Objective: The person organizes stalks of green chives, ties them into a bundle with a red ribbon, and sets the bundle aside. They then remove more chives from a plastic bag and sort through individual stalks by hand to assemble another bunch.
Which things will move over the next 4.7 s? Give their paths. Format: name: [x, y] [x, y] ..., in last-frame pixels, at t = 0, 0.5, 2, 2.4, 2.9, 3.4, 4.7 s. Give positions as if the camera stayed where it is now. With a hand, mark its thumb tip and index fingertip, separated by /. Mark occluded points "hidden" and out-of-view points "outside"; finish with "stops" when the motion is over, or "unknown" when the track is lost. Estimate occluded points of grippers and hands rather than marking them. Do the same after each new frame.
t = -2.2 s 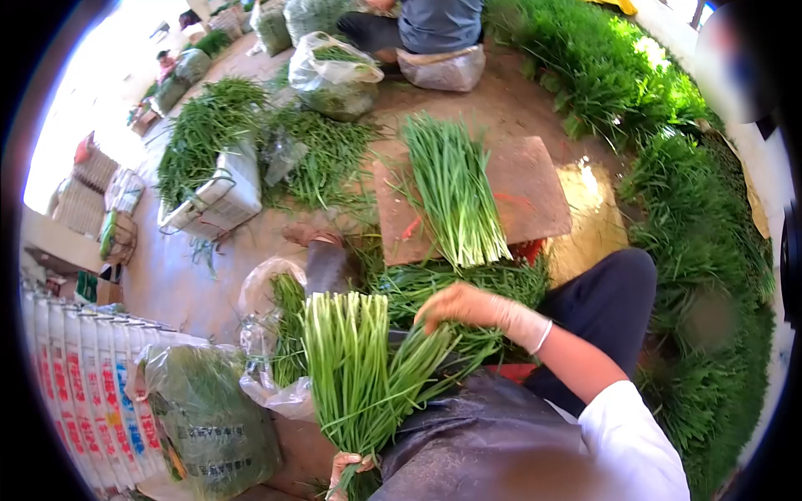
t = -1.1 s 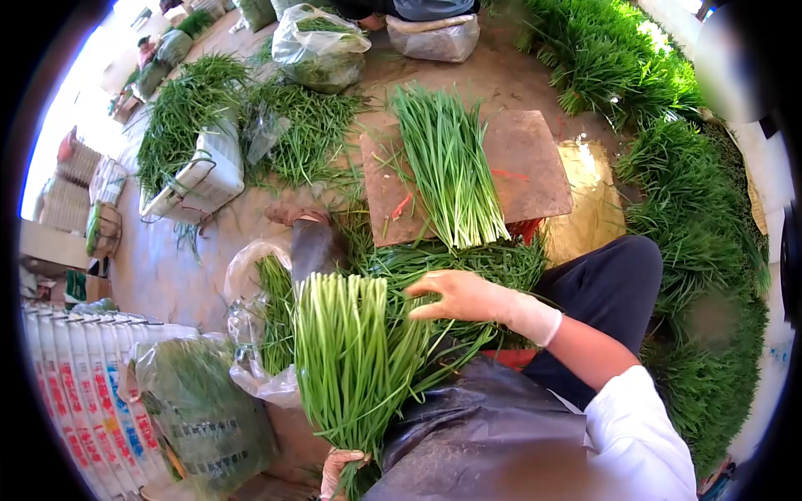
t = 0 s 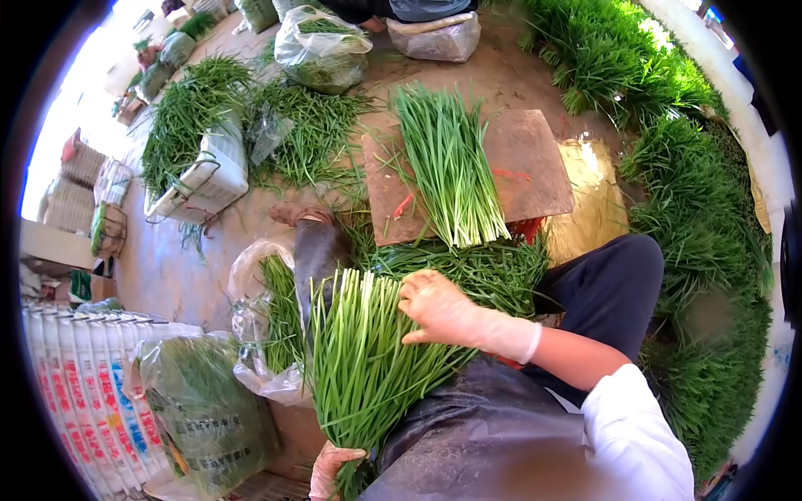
left hand: [361, 452]/[362, 426] [360, 450]/[360, 426] [359, 449]/[359, 428] [357, 448]/[361, 430] [353, 448]/[358, 432] [352, 446]/[356, 430] [338, 466]/[329, 437]
right hand: [408, 335]/[412, 307] [419, 308]/[415, 308] [398, 299]/[398, 309] [432, 299]/[435, 281] [401, 322]/[402, 330] [484, 319]/[485, 307] [435, 313]/[427, 283]

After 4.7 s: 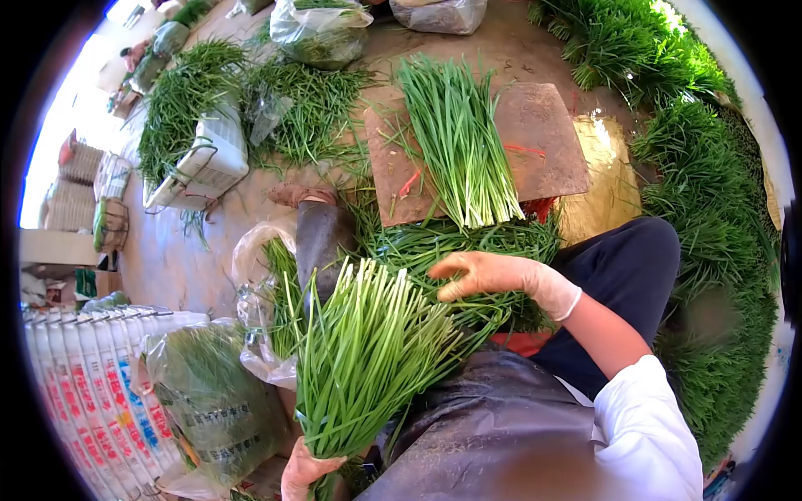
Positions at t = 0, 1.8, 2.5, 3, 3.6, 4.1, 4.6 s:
handful of green chives: [360, 357] [360, 359] [361, 346] [367, 327] [361, 354] [351, 363] [351, 364]
left hand: [347, 459]/[337, 430] [331, 449]/[322, 423] [299, 444]/[291, 423] [308, 413]/[300, 366] [316, 423]/[306, 405] [308, 422]/[300, 403] [304, 428]/[294, 407]
right hand: [446, 302]/[437, 268] [496, 282]/[497, 270] [441, 282]/[422, 269] [446, 323]/[432, 318] [483, 316]/[482, 306] [344, 323]/[343, 326] [450, 302]/[444, 270]

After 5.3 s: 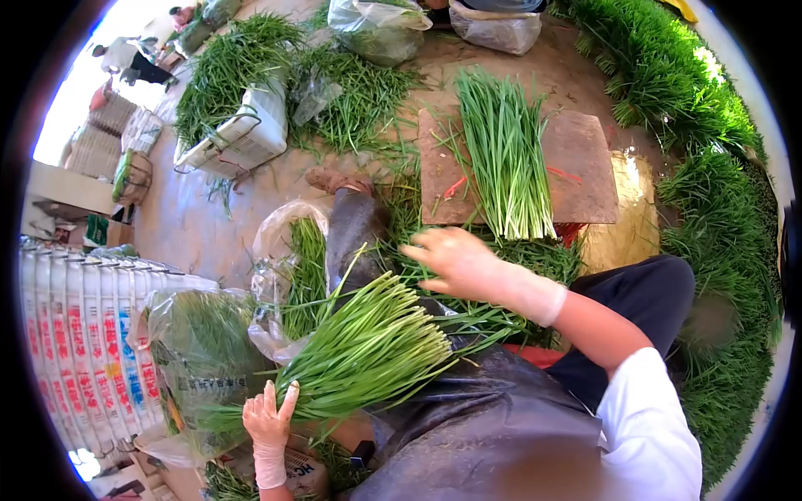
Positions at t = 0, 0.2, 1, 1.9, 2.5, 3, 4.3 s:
handful of green chives: [355, 357] [357, 354] [270, 253] [515, 162] [342, 209] [242, 249] [512, 144]
left hand: [282, 400]/[291, 384] [282, 396]/[292, 381] [352, 271]/[375, 246] [480, 193]/[501, 186] [261, 178]/[293, 105] [183, 248]/[195, 172] [523, 167]/[477, 149]
right hand: [430, 287]/[416, 250] [377, 267]/[365, 241] [370, 339]/[347, 220] [513, 103]/[492, 101] [457, 270]/[424, 283] [506, 304]/[509, 266] [518, 209]/[548, 171]

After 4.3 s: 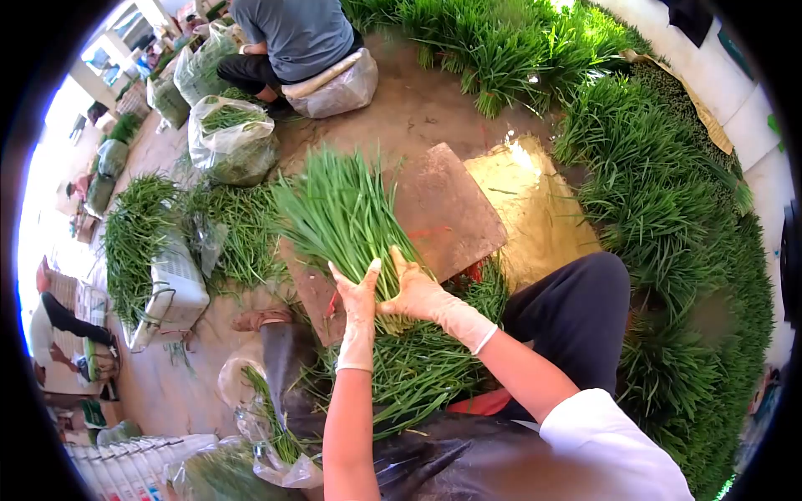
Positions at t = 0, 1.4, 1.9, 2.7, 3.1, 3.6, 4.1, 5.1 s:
large bundle of green chives: [370, 238] [359, 249] stops
red ribbon: [333, 303] [333, 303] [331, 297] [328, 301] [329, 304] [330, 304] [333, 304] [354, 273]
left hand: [373, 263]/[333, 261] [318, 301]/[308, 289] [330, 305]/[322, 306] [321, 315]/[313, 312] [361, 310]/[362, 319] [385, 339]/[380, 343] [325, 312]/[323, 315] [361, 279]/[359, 279]
right hand: [383, 308]/[402, 247] [431, 237]/[436, 232] [347, 255]/[349, 242] [426, 241]/[426, 231] [411, 239]/[405, 239] [410, 236]/[408, 234] [409, 237]/[406, 238] [359, 276]/[360, 273]

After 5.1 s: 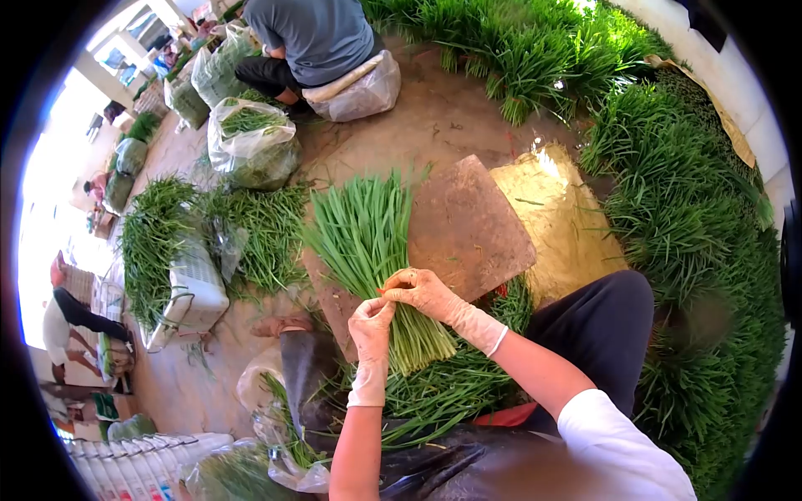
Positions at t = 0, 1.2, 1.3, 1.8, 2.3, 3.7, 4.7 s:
red ribbon: [381, 293] [373, 316] [370, 314] [364, 316] [367, 318] [391, 309] [391, 308]
left hand: [387, 299]/[385, 298] [364, 323]/[366, 319] [359, 324]/[362, 319] [357, 322]/[354, 318] [362, 320]/[361, 318] [370, 323]/[371, 326] [371, 319]/[372, 322]
right hand: [387, 297]/[387, 293] [382, 314]/[382, 309] [381, 315]/[377, 307] [376, 319]/[364, 297] [377, 321]/[377, 310] [370, 265]/[375, 255] [393, 249]/[396, 248]

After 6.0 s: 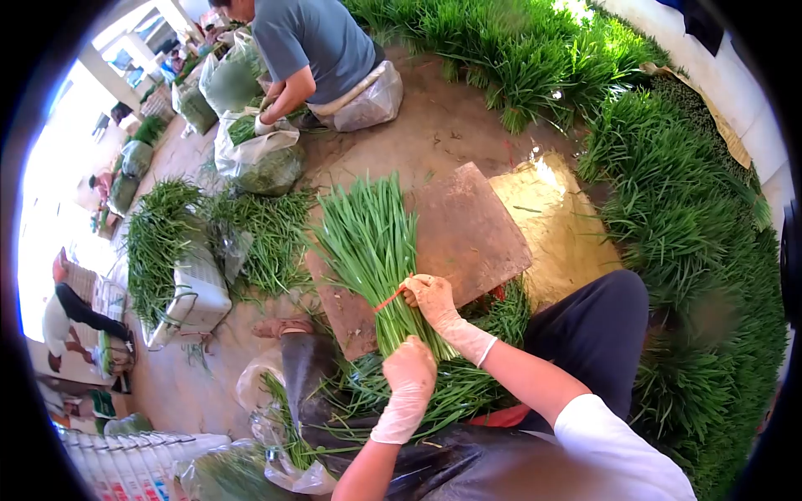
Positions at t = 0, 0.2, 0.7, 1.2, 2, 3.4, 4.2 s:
large bundle of green chives: [382, 269] [385, 266] [394, 267] [282, 169] [365, 210] [392, 254] [393, 248]
red ribbon: [390, 299] [395, 297] [412, 289] [382, 291] [376, 278] [367, 272] [381, 273]
left hand: [419, 340]/[411, 351] [401, 325]/[384, 333] [397, 284]/[393, 279] [372, 290]/[358, 265] [356, 236]/[359, 234] [281, 321]/[293, 313] [361, 314]/[356, 312]
right hand: [408, 279]/[402, 288] [421, 274]/[412, 284] [426, 272]/[425, 278] [395, 266]/[388, 259] [401, 256]/[390, 260] [399, 289]/[396, 290] [408, 288]/[410, 282]

